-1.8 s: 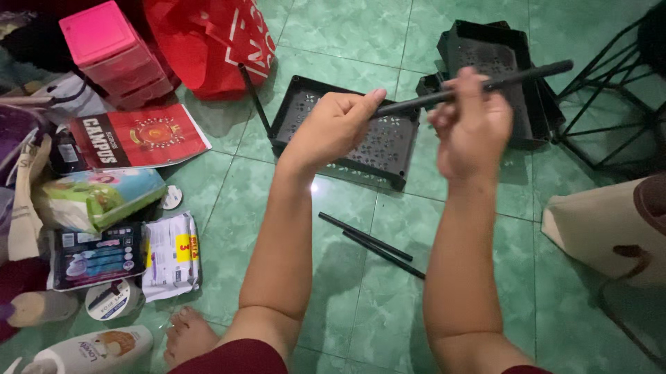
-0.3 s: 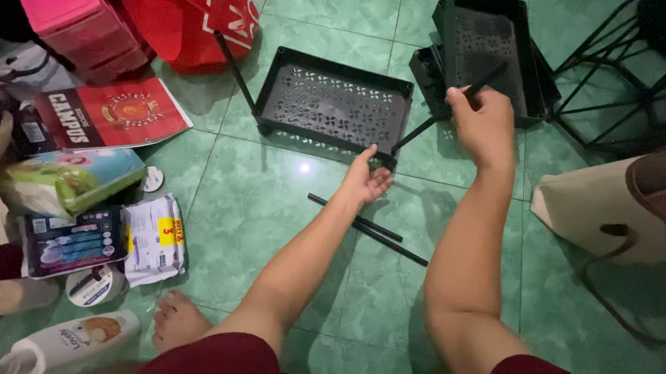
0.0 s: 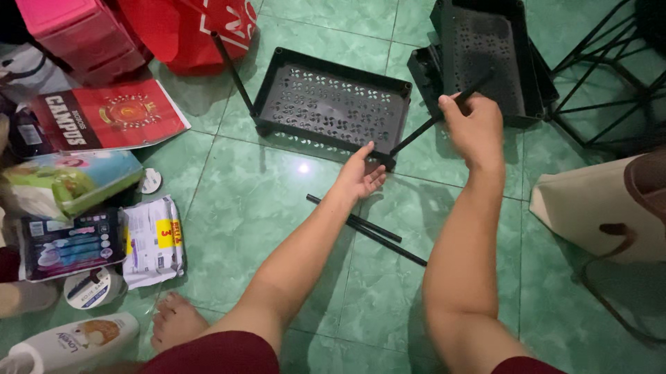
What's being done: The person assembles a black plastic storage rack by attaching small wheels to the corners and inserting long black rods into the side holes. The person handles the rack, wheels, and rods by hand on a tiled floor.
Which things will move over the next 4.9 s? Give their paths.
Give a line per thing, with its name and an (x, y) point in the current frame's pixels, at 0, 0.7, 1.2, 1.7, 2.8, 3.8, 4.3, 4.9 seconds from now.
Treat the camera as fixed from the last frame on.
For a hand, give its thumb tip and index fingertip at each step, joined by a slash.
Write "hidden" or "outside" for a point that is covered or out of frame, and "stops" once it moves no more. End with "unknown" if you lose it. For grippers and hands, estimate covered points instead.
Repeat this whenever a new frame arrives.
black perforated rack tray: (332, 105) (329, 106) (321, 102) (314, 92) (320, 53) (302, 53) (294, 46) (295, 37)
long black rod: (442, 112) (426, 120) (404, 120) (403, 111) (394, 109) (344, 129) (328, 145) (309, 146)
small black caster wheel: (385, 167) (377, 168) (371, 168) (356, 161) hidden hidden hidden hidden
left hand: (372, 143)/(377, 156) (367, 144)/(372, 155) (362, 140)/(361, 146) (352, 129)/(349, 130) (321, 104)/(306, 111) (289, 94)/(267, 93) (274, 90)/(251, 84) (277, 78)/(247, 57)
right hand: (442, 99)/(447, 107) (424, 116)/(428, 116) (401, 114)/(407, 111) (399, 105)/(405, 105) (403, 94)/(397, 98) (378, 139)/(379, 131) (350, 155)/(348, 154) (332, 164)/(328, 174)

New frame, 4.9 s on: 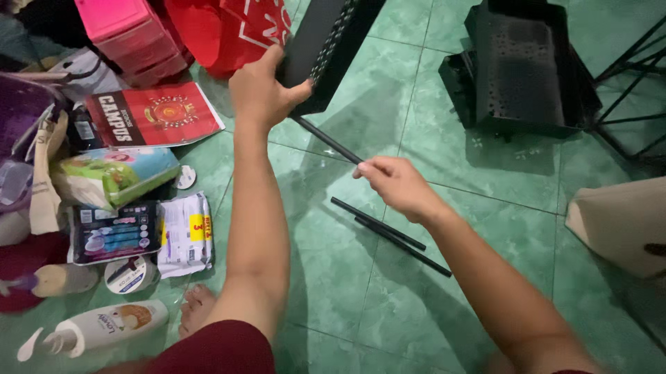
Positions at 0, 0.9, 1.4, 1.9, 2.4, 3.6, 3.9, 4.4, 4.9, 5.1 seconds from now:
black perforated rack tray: (331, 44) (350, 79) (346, 80) (353, 78) (362, 82) (357, 45) (341, 37) (318, 56) (365, 80) (367, 85)
long black rod: (338, 149) (341, 162) (322, 150) (325, 145) (328, 156) (319, 147) (320, 135) (326, 105) (368, 85) (359, 105)
small black caster wheel: hidden hidden hidden (275, 91) (280, 92) (259, 56) (250, 44) (280, 127) (298, 175) (298, 175)
left hand: (311, 82)/(284, 62) (318, 110)/(297, 97) (270, 60)/(266, 67) (283, 83)/(291, 87) (288, 91)/(296, 93) (271, 61)/(277, 60) (260, 45)/(270, 43) (242, 81)/(260, 76) (315, 132)/(320, 130) (320, 141)/(323, 139)
right hand: (361, 168)/(355, 177) (356, 179)/(358, 174) (341, 177)/(344, 170) (345, 172)/(346, 167) (350, 178)/(339, 182) (341, 171)/(326, 178) (346, 160)/(325, 167) (376, 130)/(367, 100) (350, 132)/(346, 112) (368, 134)/(371, 127)

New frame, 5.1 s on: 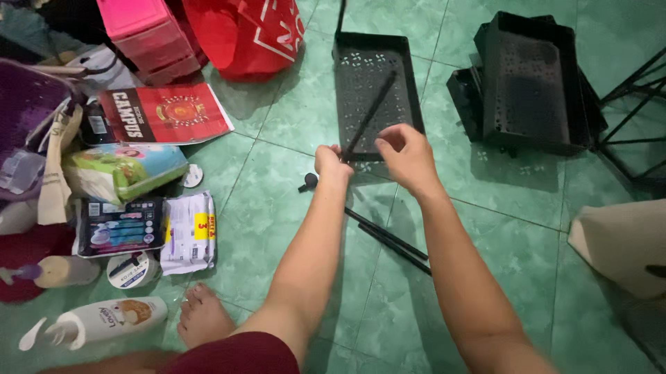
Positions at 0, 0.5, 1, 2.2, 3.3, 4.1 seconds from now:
black perforated rack tray: (378, 96) (386, 103) (393, 97) (398, 79) (405, 74) (394, 81)
long black rod: (369, 114) (363, 148) (406, 112) (476, 73) (500, 74) (472, 79)
small black caster wheel: (308, 182) (308, 182) (282, 190) (333, 165) (388, 153) (380, 156)
left hand: (328, 148)/(332, 146) (348, 149)/(353, 154) (325, 172)/(300, 154) (337, 161)/(342, 154) (383, 141)/(391, 133) (376, 146)/(379, 138)
right hand: (379, 144)/(383, 137) (360, 170)/(363, 161) (380, 145)/(382, 143) (416, 115)/(412, 117) (436, 109)/(426, 112) (408, 121)/(407, 124)

